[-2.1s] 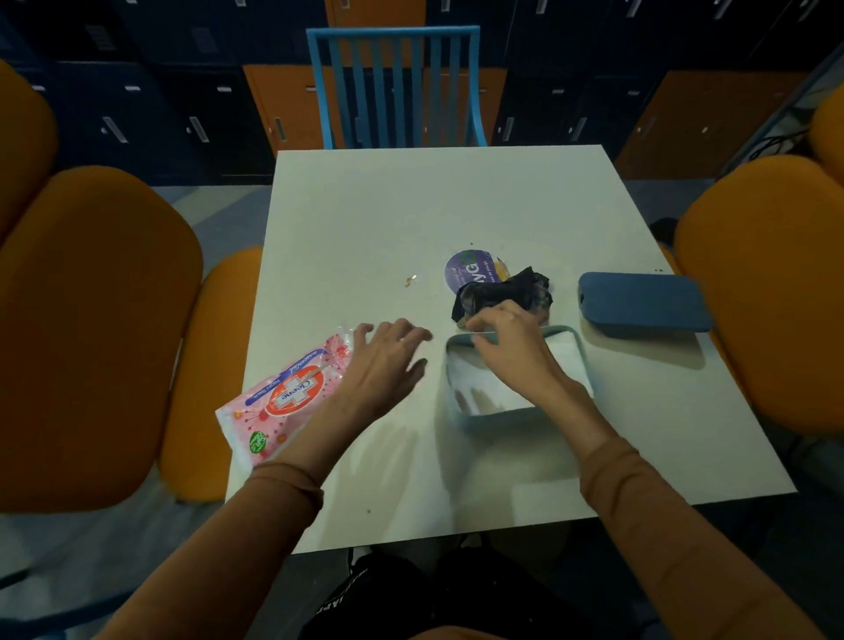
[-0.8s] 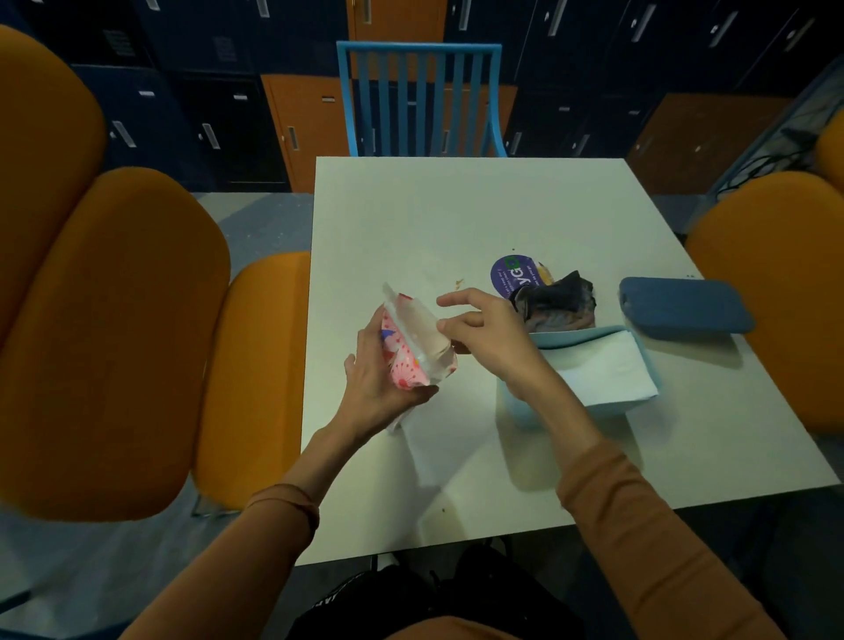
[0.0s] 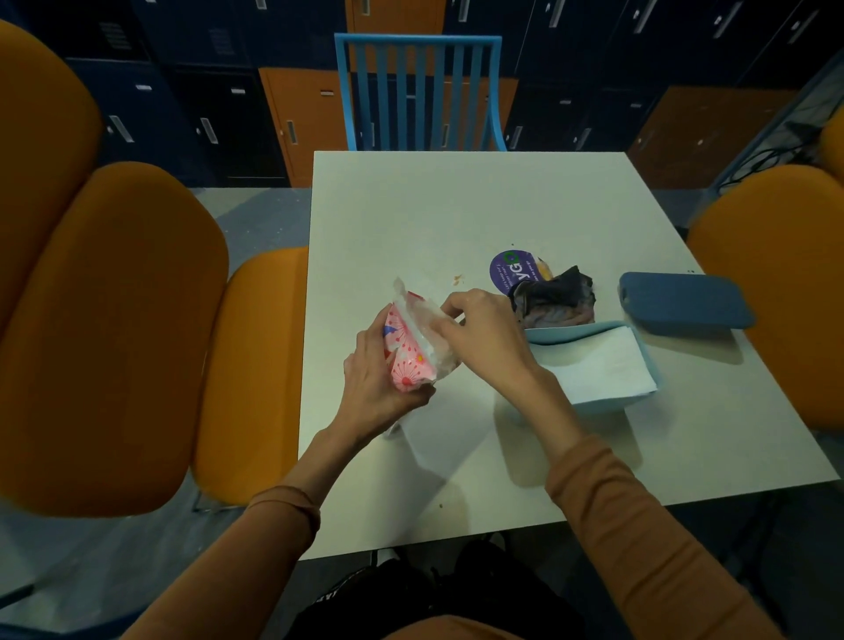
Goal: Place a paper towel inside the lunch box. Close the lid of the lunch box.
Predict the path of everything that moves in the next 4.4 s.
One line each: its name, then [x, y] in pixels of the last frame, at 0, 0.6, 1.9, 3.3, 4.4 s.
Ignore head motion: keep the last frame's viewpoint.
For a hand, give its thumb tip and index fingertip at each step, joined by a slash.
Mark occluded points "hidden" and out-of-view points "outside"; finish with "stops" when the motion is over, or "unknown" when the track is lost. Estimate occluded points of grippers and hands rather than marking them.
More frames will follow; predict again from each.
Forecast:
pink wipes packet: [413, 347] [390, 349] [385, 363] stops
dark blue ribbed lid: [684, 301] [684, 301] [684, 301] [682, 300] [632, 335]
white paper towel: [430, 329] [509, 289] [583, 365] [604, 359] [606, 368]
left hand: [439, 385]/[395, 312] [414, 382]/[384, 307] [523, 355]/[515, 335] [637, 297]/[626, 291] [639, 289]/[620, 285]
right hand: [433, 314]/[440, 324] [579, 235]/[576, 225] [629, 339]/[631, 342] [709, 273]/[703, 266] [695, 349]/[672, 329]

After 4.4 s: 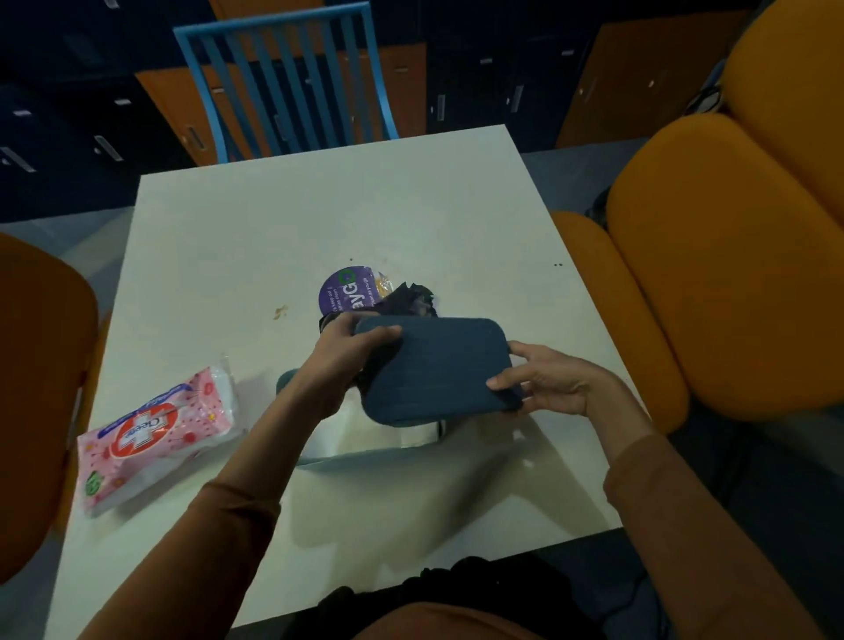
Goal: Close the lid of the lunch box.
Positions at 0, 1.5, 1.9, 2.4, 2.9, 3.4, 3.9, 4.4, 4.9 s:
dark blue ribbed lid: [437, 368] [347, 412] [338, 415] [339, 405] [342, 402] [347, 398] [345, 397] [342, 394] [344, 401]
left hand: [401, 328]/[390, 321] [283, 408]/[281, 408] [276, 413]/[263, 399] [267, 424]/[262, 424] [268, 406]/[270, 420] [279, 419]/[276, 426] [265, 420]/[258, 418] [252, 398]/[247, 391] [261, 404]/[267, 412]
right hand: [487, 386]/[479, 357] [405, 397]/[424, 399] [396, 406]/[413, 406] [401, 386]/[411, 398] [405, 380]/[413, 389] [404, 362]/[410, 376] [410, 350]/[416, 360] [412, 355]/[401, 354] [405, 353]/[404, 360]

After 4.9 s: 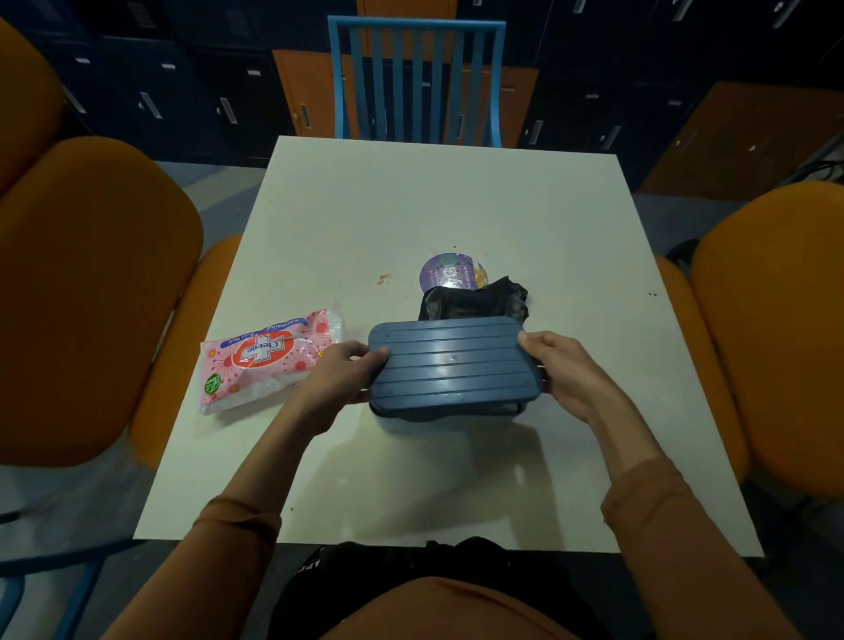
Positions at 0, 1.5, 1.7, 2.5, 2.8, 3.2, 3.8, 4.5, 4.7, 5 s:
light blue plastic box: [450, 417] [450, 417] [450, 417] [464, 390] [506, 297] [564, 286] [638, 298] stops
dark blue ribbed lid: [454, 364] [450, 371] [450, 372] [460, 369] [497, 344] [557, 327] [627, 345] [622, 340] stops
white paper towel: hidden hidden hidden hidden hidden hidden [632, 285] [617, 294] stops
left hand: [387, 347]/[383, 357] [389, 352]/[374, 355] [389, 355]/[363, 342] [407, 369]/[393, 369] [453, 339]/[426, 289] [510, 319]/[481, 283] [584, 342]/[566, 289] [619, 325]/[591, 247] [614, 322]/[595, 254] [615, 322]/[597, 255]
right hand: [520, 334]/[513, 342] [510, 347]/[519, 353] [511, 346]/[519, 351] [514, 374]/[510, 363] [556, 368]/[558, 305] [614, 303]/[609, 273] [661, 352]/[685, 300] [639, 292]/[629, 303] [639, 289]/[629, 303] [635, 290]/[625, 309]

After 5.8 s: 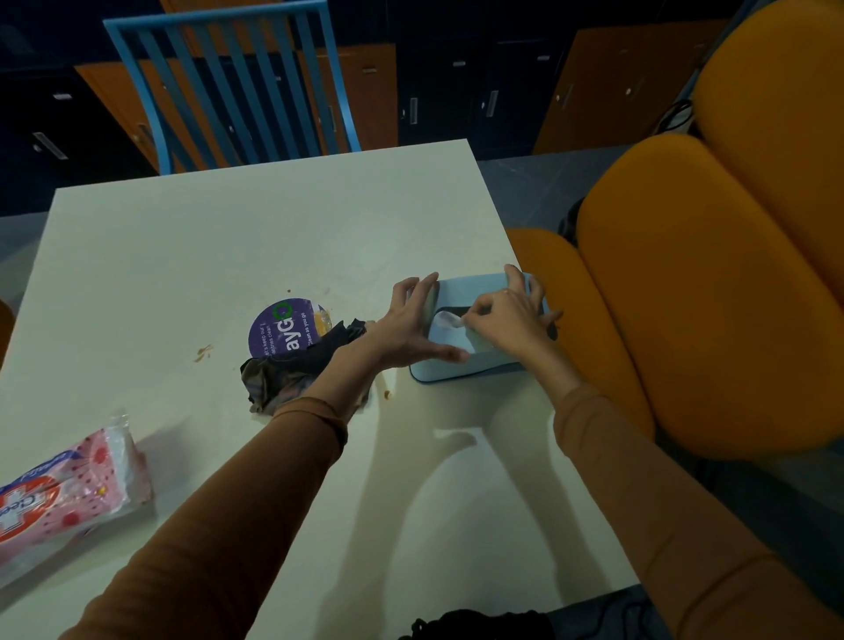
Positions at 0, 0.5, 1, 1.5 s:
white paper towel: [454, 322] [468, 314] [476, 310] [480, 311]
left hand: [464, 353]/[435, 277] [463, 311]/[462, 302] [462, 305]/[465, 294] [470, 323]/[454, 295]
right hand: [470, 315]/[470, 322] [475, 300]/[476, 302] [498, 308]/[502, 307] [519, 309]/[501, 284]

